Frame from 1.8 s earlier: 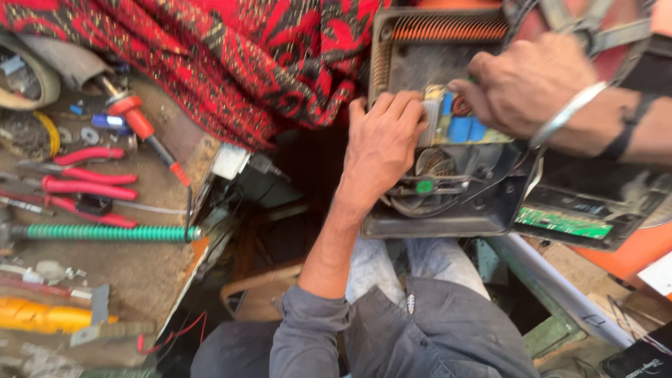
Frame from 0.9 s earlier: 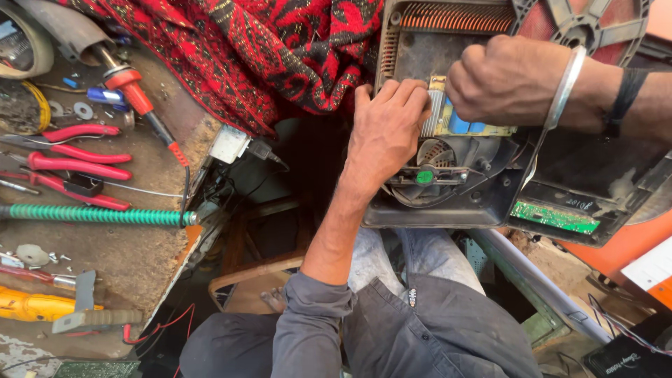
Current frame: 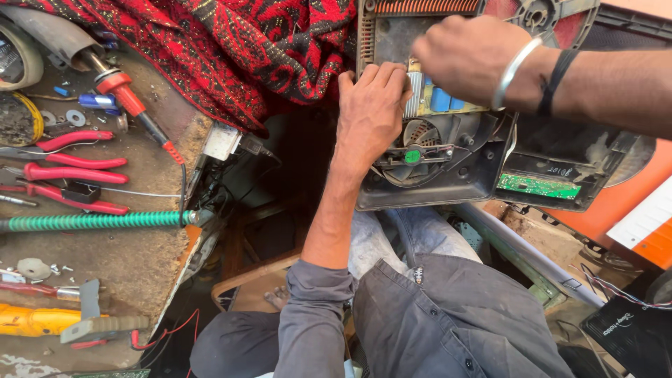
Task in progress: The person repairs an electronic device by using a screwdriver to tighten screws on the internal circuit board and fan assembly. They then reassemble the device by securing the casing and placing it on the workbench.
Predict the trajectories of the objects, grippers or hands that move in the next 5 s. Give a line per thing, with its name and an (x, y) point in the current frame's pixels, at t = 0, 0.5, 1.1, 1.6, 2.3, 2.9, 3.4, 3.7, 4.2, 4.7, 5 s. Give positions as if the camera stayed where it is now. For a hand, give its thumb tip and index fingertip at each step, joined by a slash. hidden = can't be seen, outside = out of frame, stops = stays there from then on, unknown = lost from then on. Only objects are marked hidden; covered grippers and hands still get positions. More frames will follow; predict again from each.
green-handled screwdriver: hidden hidden hidden hidden (475, 217) (481, 206) (484, 194) (484, 183) (433, 114) (434, 109) (430, 114)
black induction cooker base with circuit board: (436, 99) (435, 98) (437, 100) (433, 100) (409, 105) (409, 105) (409, 105) (417, 101) (413, 119) (410, 126) (413, 126)
left hand: (410, 91)/(406, 79) (409, 91)/(405, 81) (410, 94)/(406, 82) (415, 99)/(412, 89) (448, 199)/(441, 205) (450, 198)/(446, 202) (397, 131)/(396, 73) (390, 129)/(394, 64) (395, 112)/(396, 74) (403, 105)/(404, 83) (403, 105)/(405, 83)
right hand: (441, 70)/(439, 54) (442, 71)/(444, 57) (433, 79)/(446, 68) (435, 75)/(451, 82) (449, 207)/(456, 194) (452, 201)/(459, 192) (456, 189)/(463, 185) (455, 175)/(462, 171) (434, 115)/(427, 105) stops

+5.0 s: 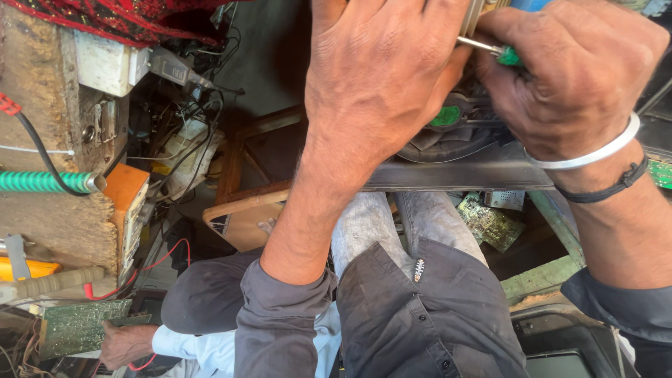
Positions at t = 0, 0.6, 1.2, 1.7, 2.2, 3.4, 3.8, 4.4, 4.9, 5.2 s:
green-handled screwdriver: (504, 54) (501, 55) (613, 65) (518, 73) (512, 60) hidden hidden hidden hidden hidden
black induction cooker base with circuit board: (467, 73) (474, 66) (488, 33) (492, 15) (479, 8) outside outside outside outside outside
left hand: (452, 40)/outside (442, 52)/outside (450, 44)/outside (453, 33)/outside (452, 26)/outside (448, 27)/outside (435, 34)/outside (440, 32)/outside (440, 41)/outside (445, 36)/outside
right hand: (504, 58)/(494, 41) (515, 55)/(496, 37) (589, 76)/(644, 24) (536, 70)/(588, 15) (507, 50)/outside (468, 73)/(466, 32) (468, 64)/(472, 21) (479, 68)/(478, 14) (493, 68)/(475, 20) (490, 80)/(462, 54)

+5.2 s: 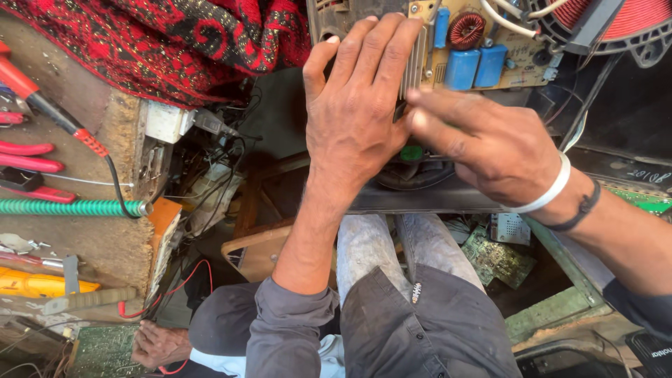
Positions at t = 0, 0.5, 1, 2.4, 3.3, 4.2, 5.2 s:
green-handled screwdriver: hidden (409, 99) (443, 98) (419, 108) hidden hidden outside
black induction cooker base with circuit board: (452, 61) (451, 57) (446, 55) (442, 60) (444, 61) (443, 62) (411, 20)
round copper induction coil: (611, 15) (611, 15) (611, 15) (611, 15) (611, 15) (611, 15) outside
left hand: (417, 90)/(409, 18) (405, 88)/(405, 20) (412, 93)/(406, 15) (408, 98)/(402, 22) (385, 86)/(397, 26) (403, 102)/(402, 26) outside
right hand: (449, 122)/(420, 106) (446, 138)/(413, 110) (446, 113)/(466, 74) (412, 122)/(438, 117) (431, 135)/(389, 107) (424, 125)/(410, 98) outside

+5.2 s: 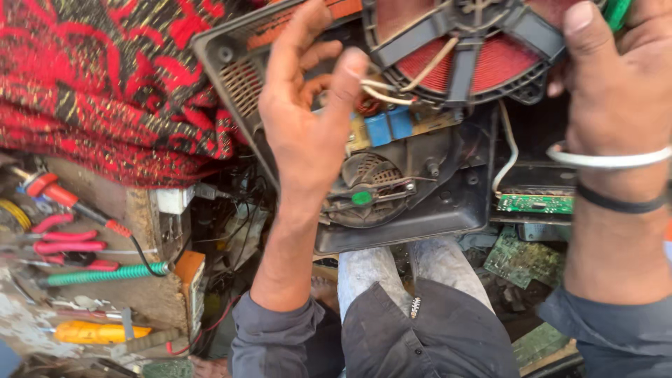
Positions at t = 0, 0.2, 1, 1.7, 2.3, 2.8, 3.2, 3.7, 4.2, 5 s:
green-handled screwdriver: (615, 13) (577, 137) (470, 216) (537, 125) (471, 150) (482, 97) (436, 138) (485, 148) (520, 97) (523, 103)
round copper induction coil: (475, 23) (426, 112) (386, 173) (415, 105) (386, 157) (371, 143) stops
left hand: (356, 69)/(318, 18) (253, 78)/(312, 54) (318, 143)/(321, 147) (139, 220)/(150, 219) (63, 191)/(51, 189) outside (396, 143)/(396, 126) (443, 153)/(423, 80) (446, 144)/(446, 116) (456, 134)/(453, 114)
right hand: (583, 31)/(583, 24) (522, 115)/(536, 101) (462, 196)/(445, 180) (503, 116)/(500, 117) (441, 131)/(436, 129) (446, 88)/(444, 84) (419, 143)/(417, 124) (455, 155)/(452, 136) (499, 109)/(489, 90) (518, 108)/(547, 55)

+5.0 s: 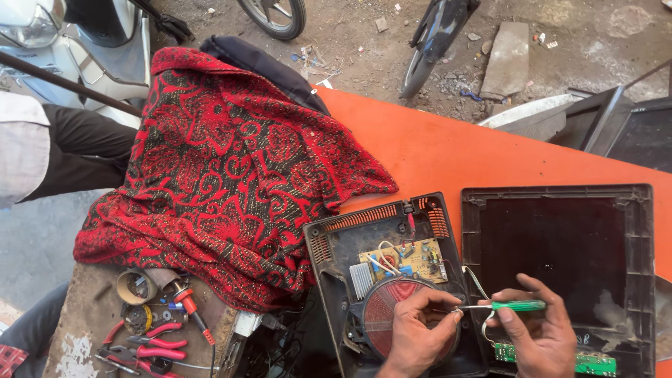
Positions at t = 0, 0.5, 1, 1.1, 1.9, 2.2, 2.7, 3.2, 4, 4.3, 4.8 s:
green-handled screwdriver: (508, 307) (513, 315) (515, 306) (530, 304) (479, 294) (472, 275) (462, 249) (457, 256) (460, 255) stops
black induction cooker base with circuit board: (391, 283) (391, 283) (391, 283) (391, 283) (391, 283) (396, 262) (401, 264) stops
left hand: (459, 316)/(457, 302) (467, 319)/(466, 305) (461, 305)/(456, 274) (457, 302)/(450, 271) (440, 294)/(428, 248) (370, 209)/(364, 207) (379, 209)/(373, 213) stops
right hand: (504, 309)/(520, 279) (507, 313)/(522, 283) (513, 309)/(533, 281) (523, 305)/(535, 284) (460, 290)/(459, 279) (457, 245)/(454, 238) (458, 248)/(453, 237) (453, 246)/(456, 242) (453, 245)/(451, 236) (450, 243)/(446, 234) (444, 236)/(445, 232)

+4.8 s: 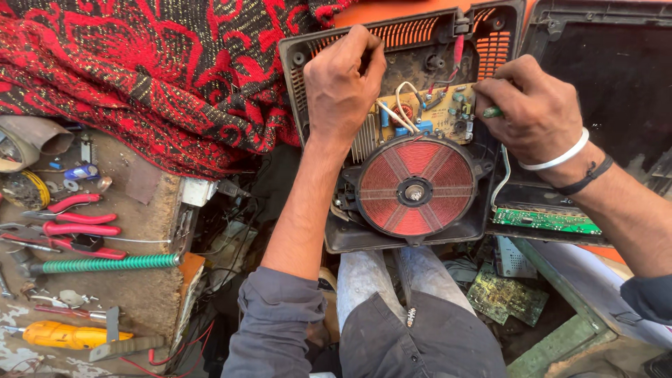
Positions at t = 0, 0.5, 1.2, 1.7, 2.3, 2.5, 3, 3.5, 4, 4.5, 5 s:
green-handled screwdriver: (490, 112) (539, 110) hidden hidden hidden hidden hidden hidden hidden (622, 83) (553, 75)
black induction cooker base with circuit board: (404, 126) (397, 129) (403, 148) (411, 151) (407, 154) (405, 156) (414, 153) (407, 156) (407, 153) (399, 145) (399, 140)
left hand: (380, 43)/(369, 52) (373, 46)/(364, 54) (368, 43)/(356, 46) (372, 40)/(362, 45) (371, 42)/(361, 49) (370, 44)/(360, 49) (423, 73)/(419, 63) (488, 94)/(483, 86) (485, 94)/(479, 86) (484, 108)/(472, 97) (483, 97)/(469, 94)
right hand: (470, 89)/(476, 83) (501, 97)/(506, 85) (490, 94)/(473, 83) (489, 97)/(484, 80) (489, 97)/(485, 85) (490, 103)/(482, 77) (490, 110)/(477, 66) (496, 125)/(489, 81) (488, 131)/(487, 91) (586, 91)/(627, 24) (517, 85)/(602, 16)

